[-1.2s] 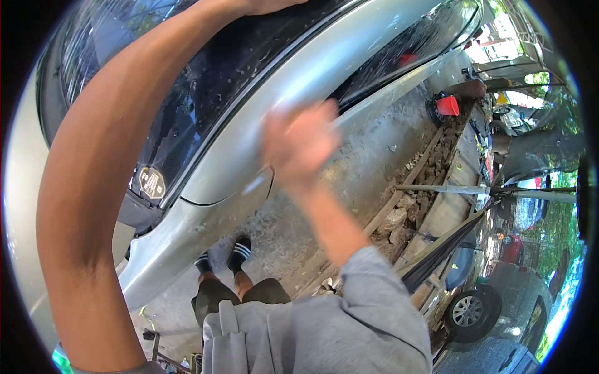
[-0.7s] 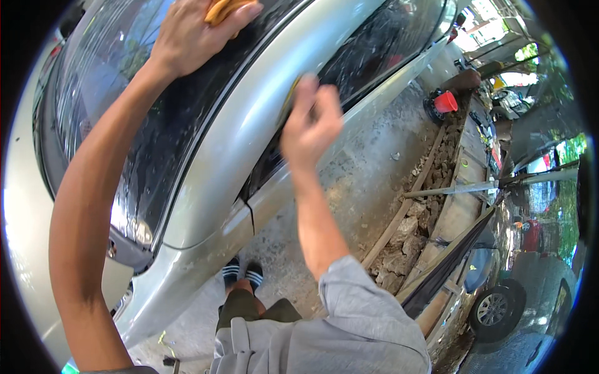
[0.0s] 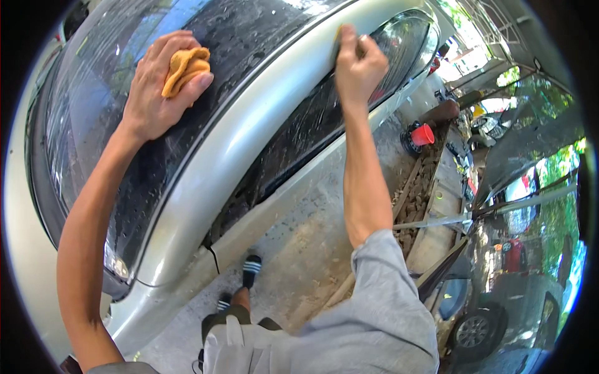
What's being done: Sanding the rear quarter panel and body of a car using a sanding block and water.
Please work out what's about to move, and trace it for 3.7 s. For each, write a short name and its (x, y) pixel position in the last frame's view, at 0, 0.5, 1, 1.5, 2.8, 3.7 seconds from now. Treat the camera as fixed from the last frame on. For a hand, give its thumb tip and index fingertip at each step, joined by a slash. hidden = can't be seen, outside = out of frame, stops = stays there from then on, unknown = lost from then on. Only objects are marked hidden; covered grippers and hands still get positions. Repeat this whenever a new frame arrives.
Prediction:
orange cloth: (185, 70) (174, 76) (150, 89) (263, 85) (420, 7) (423, 47)
small sanding block with sandpaper: (341, 39) (206, 184) (366, 8) outside (420, 113) (437, 123)
left hand: (203, 75)/(195, 47) (193, 78)/(183, 51) (170, 93)/(155, 72) (278, 77)/(243, 62) (422, 9)/(420, 2) (423, 49)/(424, 44)
right hand: (319, 47)/(329, 78) (229, 133)/(248, 144) outside/(362, 10) outside (423, 110)/(420, 116) (440, 121)/(436, 123)

